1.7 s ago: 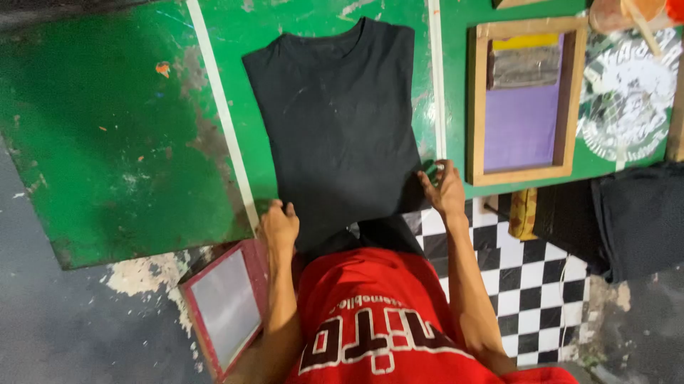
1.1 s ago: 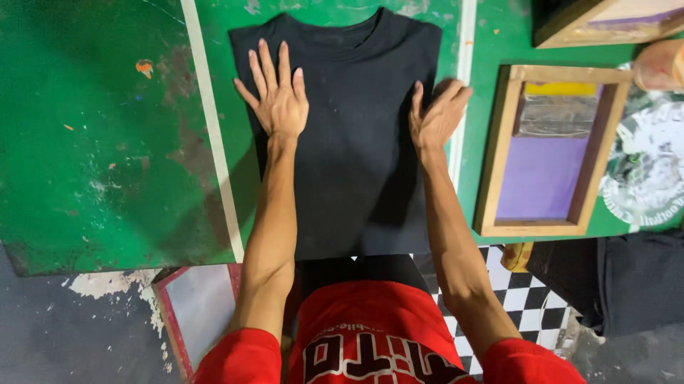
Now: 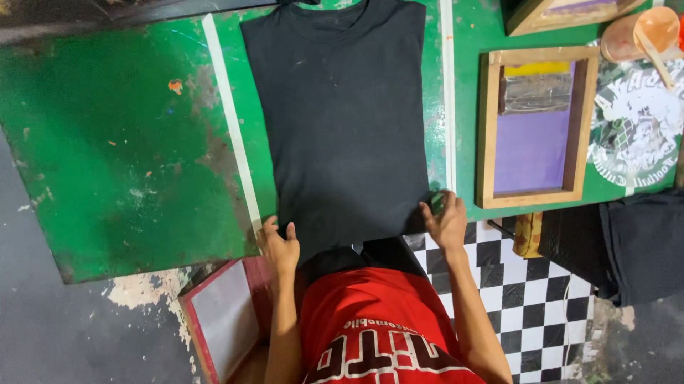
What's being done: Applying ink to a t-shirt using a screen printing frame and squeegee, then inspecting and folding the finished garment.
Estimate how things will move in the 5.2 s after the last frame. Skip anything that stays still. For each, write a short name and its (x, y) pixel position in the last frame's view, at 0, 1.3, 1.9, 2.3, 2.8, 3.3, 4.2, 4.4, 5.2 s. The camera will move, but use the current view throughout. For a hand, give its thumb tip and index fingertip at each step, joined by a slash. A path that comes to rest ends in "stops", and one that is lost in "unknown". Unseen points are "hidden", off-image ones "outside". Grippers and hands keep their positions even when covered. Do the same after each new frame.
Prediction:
black t-shirt: (342, 123) (356, 151) stops
small wooden printing frame with purple mesh: (535, 127) (535, 127) (542, 157) (542, 162) (514, 185) (409, 186) (362, 156) stops
squeegee with yellow blade: (535, 87) (535, 87) (535, 87) (535, 87) (535, 87) (535, 87) (535, 87) (535, 87) (348, 121)
left hand: (289, 223)/(274, 218) (545, 208)/(540, 201) (548, 194)/(540, 177) (556, 186)/(533, 177) (513, 211)/(497, 207) (397, 221)/(383, 217) (331, 181)/(320, 179) (330, 179)/(318, 176) (354, 145)/(369, 103)
right hand: (423, 204)/(441, 197) (660, 216)/(662, 204) (633, 202)/(640, 187) (630, 186)/(647, 172) (599, 210)/(613, 196) (484, 215)/(497, 201) (417, 176)/(429, 165) (415, 173)/(428, 163) (416, 163)/(420, 144)

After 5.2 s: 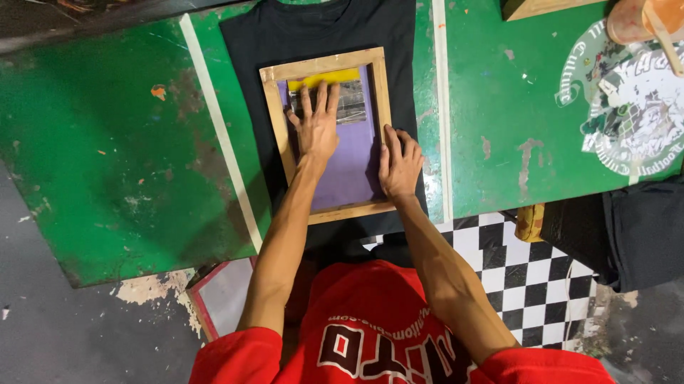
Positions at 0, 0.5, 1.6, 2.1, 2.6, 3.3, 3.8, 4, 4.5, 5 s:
squeegee with yellow blade: (326, 98) (324, 96) (334, 150) (324, 100) (327, 96) (338, 189) (326, 100) (325, 100) (337, 188) (328, 126)
left hand: (323, 128)/(335, 83) (321, 113)/(328, 75) (332, 170)/(336, 134) (329, 124)/(328, 78) (322, 112)/(328, 82) (339, 199)/(340, 174) (328, 124)/(328, 80) (324, 115)/(327, 81) (335, 197)/(336, 175) (327, 144)/(328, 107)

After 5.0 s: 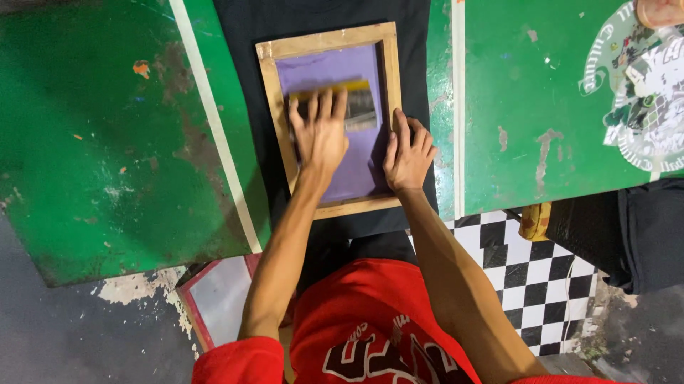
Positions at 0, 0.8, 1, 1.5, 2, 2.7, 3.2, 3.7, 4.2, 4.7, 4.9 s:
small wooden printing frame with purple mesh: (333, 121) (331, 119) (331, 120) (333, 120) (333, 119) (334, 123) (335, 132) (347, 162) (373, 230) (372, 232) (367, 207)
squeegee with yellow blade: (332, 109) (341, 197) (337, 179) (331, 84) (346, 184) (332, 83) (341, 89) stops
left hand: (337, 132)/(341, 90) (345, 210)/(348, 179) (340, 191)/(346, 156) (330, 102)/(342, 63) (348, 194)/(351, 164) (313, 109)/(336, 60) (339, 216)/(316, 190) (322, 244)/(321, 228) (336, 292)/(329, 274) (333, 296)/(328, 278) (332, 281)/(327, 265)
right hand: (394, 135)/(399, 111) (392, 135)/(397, 111) (392, 136)/(398, 112) (394, 135)/(399, 112) (394, 135)/(399, 111) (393, 138)/(398, 115) (395, 145)/(402, 123) (403, 235)/(401, 220) (433, 289)/(432, 270) (432, 294)/(430, 273) (427, 274)/(427, 257)

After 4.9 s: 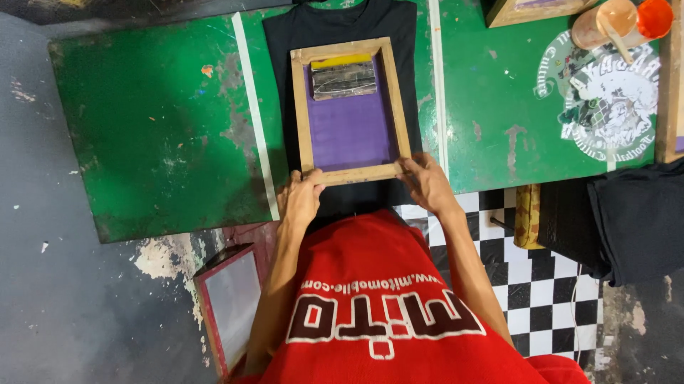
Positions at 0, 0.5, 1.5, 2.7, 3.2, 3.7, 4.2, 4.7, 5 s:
small wooden printing frame with purple mesh: (348, 111) (338, 93) (331, 79) (329, 84) (330, 81) (331, 88) (331, 88) (330, 82) (329, 81)
squeegee with yellow blade: (343, 77) (343, 77) (332, 74) (339, 166) (331, 75) (334, 85) (340, 159) (330, 91) (329, 79)
left hand: (320, 184)/(317, 172) (316, 168)/(316, 155) (327, 84)/(331, 42) (334, 158)/(335, 132) (329, 82)/(330, 45) (327, 80)/(328, 55) (335, 150)/(335, 128) (327, 91)/(329, 58) (322, 79)/(327, 48)
right hand: (400, 175)/(400, 161) (383, 155)/(382, 146) (371, 83)/(374, 67) (373, 88)/(375, 66) stops

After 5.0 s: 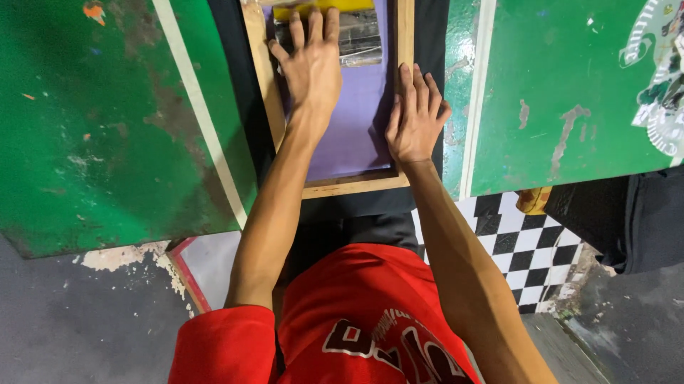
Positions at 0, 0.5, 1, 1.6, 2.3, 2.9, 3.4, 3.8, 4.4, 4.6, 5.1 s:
small wooden printing frame with purple mesh: (332, 82) (334, 85) (334, 85) (333, 85) (339, 83) (336, 89) (336, 90) (332, 89) (338, 87) (342, 96) (362, 168)
squeegee with yellow blade: (327, 36) (338, 149) (331, 108) (333, 81) (340, 139) (334, 72) (341, 186) (326, 48) (336, 31) stops
left hand: (319, 63)/(328, 8) (337, 162)/(339, 128) (332, 137)/(334, 86) (330, 100)/(334, 58) (337, 165)/(344, 116) (327, 90)/(335, 44) (339, 198)/(342, 164) (320, 82)/(328, 27) (331, 193)/(301, 165) (314, 196)/(306, 179) (319, 250)/(313, 231)
right hand: (399, 100)/(408, 66) (398, 95)/(406, 64) (400, 101)/(409, 68) (399, 100)/(409, 66) (403, 102)/(413, 67) (402, 101)/(411, 68) (402, 102)/(411, 68) (400, 103)/(410, 71) (384, 163)/(403, 126) (387, 199)/(397, 176) (411, 251)/(423, 227)

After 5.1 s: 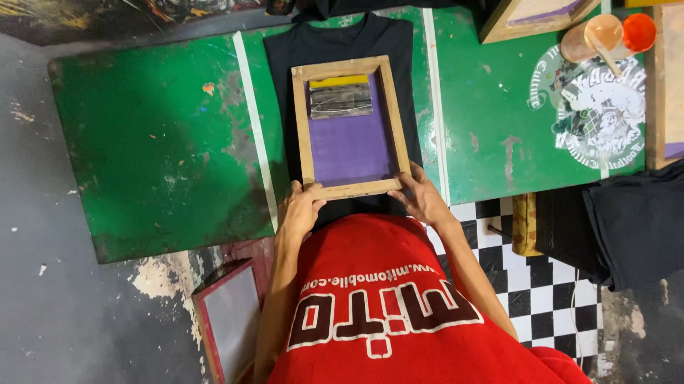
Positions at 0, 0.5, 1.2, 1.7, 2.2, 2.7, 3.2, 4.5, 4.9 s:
small wooden printing frame with purple mesh: (349, 128) (351, 132) (343, 117) (331, 101) stops
squeegee with yellow blade: (340, 97) (340, 97) (340, 97) (325, 87) (328, 97) (332, 103) (328, 90) (335, 165) (325, 85)
left hand: (322, 200)/(319, 185) (318, 202)/(316, 186) (317, 196)/(315, 190) (333, 92)/(346, 59) (322, 95)/(319, 75) (327, 113)/(331, 91) (318, 85)/(333, 70) (330, 159)/(337, 137) (321, 84)/(328, 57)
right hand: (391, 192)/(398, 177) (392, 194)/(401, 177) (381, 188)/(383, 169) (359, 131)/(373, 105) (362, 128)/(372, 102) (362, 126)/(372, 102) (370, 122)/(373, 102) stops

